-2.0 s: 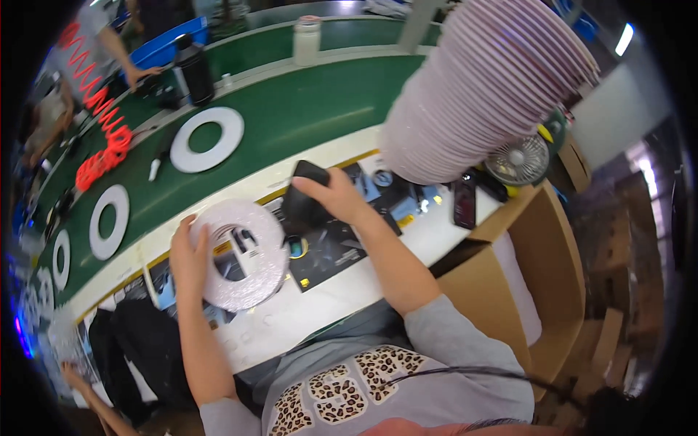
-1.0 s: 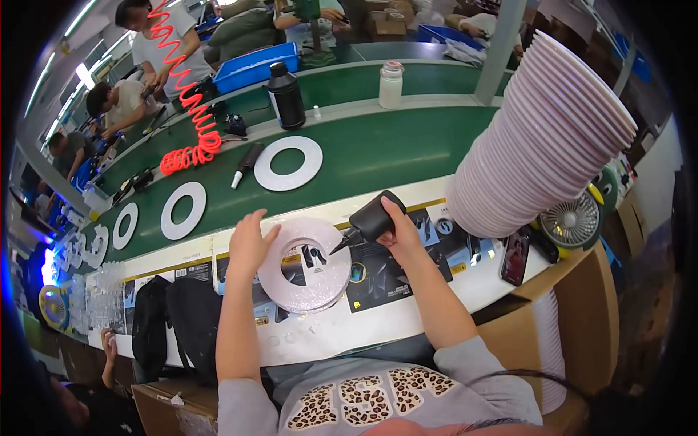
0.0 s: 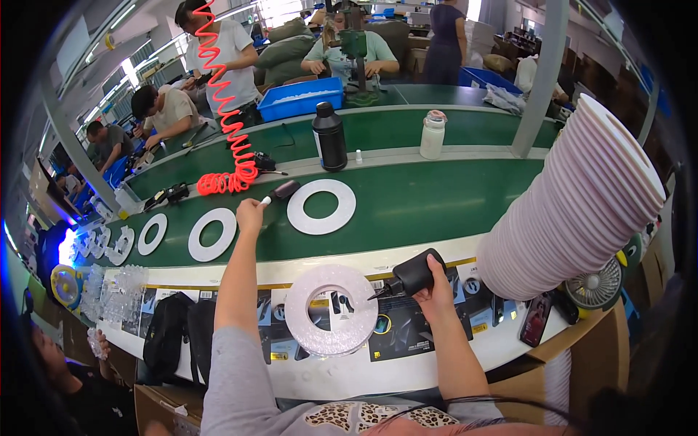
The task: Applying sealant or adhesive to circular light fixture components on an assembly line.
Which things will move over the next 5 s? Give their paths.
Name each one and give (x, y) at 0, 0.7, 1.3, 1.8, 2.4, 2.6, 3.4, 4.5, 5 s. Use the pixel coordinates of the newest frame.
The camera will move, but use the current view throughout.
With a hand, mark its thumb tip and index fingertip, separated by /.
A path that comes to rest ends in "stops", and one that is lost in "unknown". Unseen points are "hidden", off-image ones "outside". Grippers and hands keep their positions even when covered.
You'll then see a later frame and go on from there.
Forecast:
black glue squeeze bottle: (416, 274) (422, 275) (426, 274) (423, 277) (420, 275) (424, 276) (416, 272) (382, 312) (381, 311)
small black spray bottle with white cap: (280, 193) (250, 141) (301, 153) stops
left hand: (265, 206)/(260, 207) (247, 140)/(242, 141) (296, 136)/(292, 135) (273, 152)/(264, 156) (261, 162)/(262, 169) (269, 158)/(273, 158) (264, 190)/(269, 184) (282, 268)/(285, 263) (282, 268)/(285, 263)
right hand: (431, 254)/(425, 276) (437, 258)/(429, 273) (439, 257)/(430, 272) (439, 260)/(425, 271) (437, 258)/(422, 269) (439, 260)/(425, 272) (434, 255)/(419, 271) (377, 310)/(381, 306) (374, 309)/(380, 306)

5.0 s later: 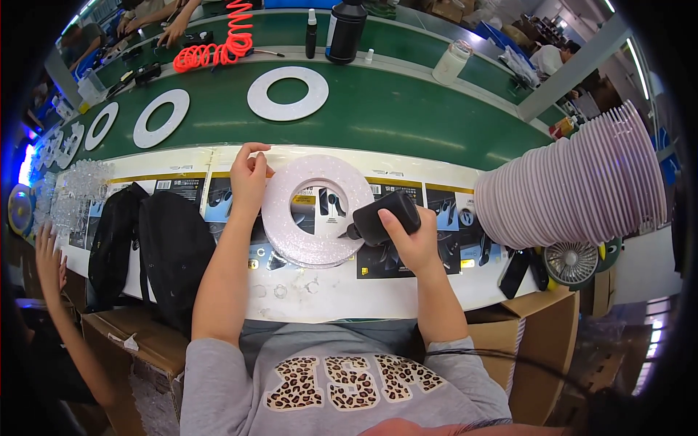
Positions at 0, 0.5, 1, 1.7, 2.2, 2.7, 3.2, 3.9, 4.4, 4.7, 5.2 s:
black glue squeeze bottle: (384, 219) (400, 219) (398, 219) (408, 210) (418, 190) (396, 207) (392, 209) (406, 192) (442, 182) (430, 182) (403, 187)
white glittery ring: (317, 209) (317, 209) (317, 209) (317, 209) (317, 209) (317, 209) (317, 209) (305, 197) (384, 117) stops
right hand: (379, 215)/(382, 214) (398, 211)/(398, 212) (395, 211)/(394, 215) (411, 194)/(406, 202) (434, 172)/(425, 180) (399, 193)/(393, 202) (393, 195)/(388, 204) (421, 172)/(410, 179) (463, 166)/(449, 185) (448, 169)/(436, 179) (409, 179)/(403, 184)

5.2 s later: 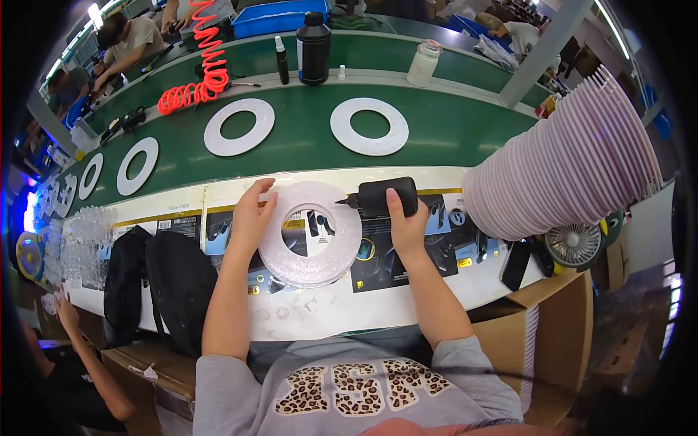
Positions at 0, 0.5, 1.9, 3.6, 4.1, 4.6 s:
black glue squeeze bottle: (385, 198) (392, 202) (392, 193) (360, 167) stops
left hand: (275, 196)/(271, 181) (293, 217)/(286, 187) (292, 206)/(285, 187) (263, 181)/(268, 181) (263, 180)/(268, 180) unknown
right hand: (390, 191)/(386, 196) (396, 194)/(391, 199) (399, 184)/(393, 191) (360, 157)/(366, 165) stops

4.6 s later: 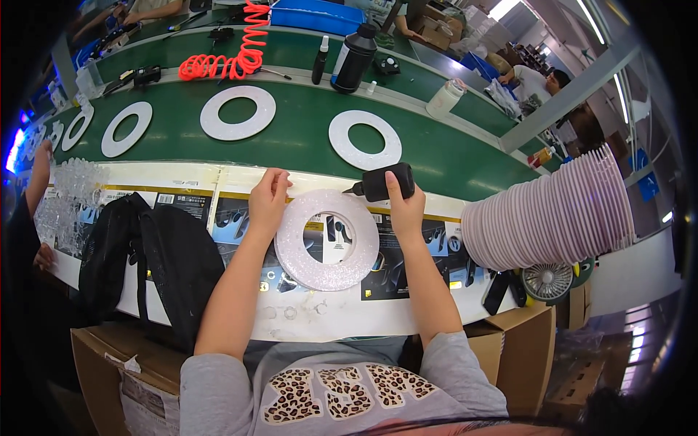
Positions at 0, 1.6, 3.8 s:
black glue squeeze bottle: (385, 183) (378, 195) (344, 199)
right hand: (389, 174)/(389, 183) (379, 187)/(381, 198) (342, 191)/(347, 200)

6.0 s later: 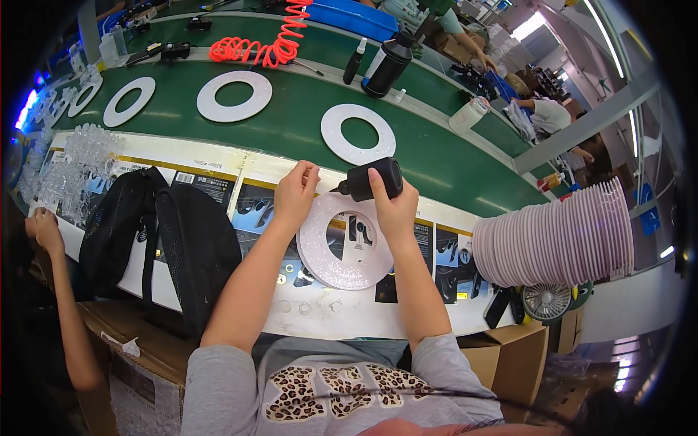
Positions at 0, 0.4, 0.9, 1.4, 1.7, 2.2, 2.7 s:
black glue squeeze bottle: (371, 181) (369, 183) (369, 182) (378, 199) (355, 223) (350, 221) (349, 220)
right hand: (370, 172)/(375, 183) (369, 174)/(374, 183) (368, 174)/(372, 181) (376, 195)/(383, 191) (357, 216)/(363, 204) (352, 215)/(353, 208) (350, 213)/(354, 209)

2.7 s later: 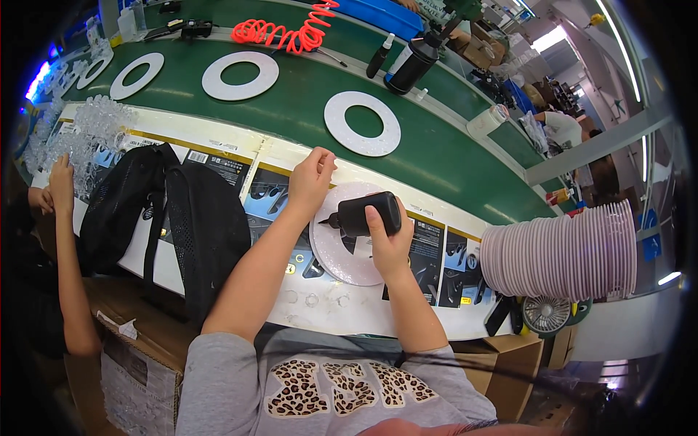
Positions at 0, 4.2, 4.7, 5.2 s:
right hand: (368, 207)/(371, 204) (360, 228)/(372, 208) (344, 232)/(355, 210) (342, 232)/(353, 212)

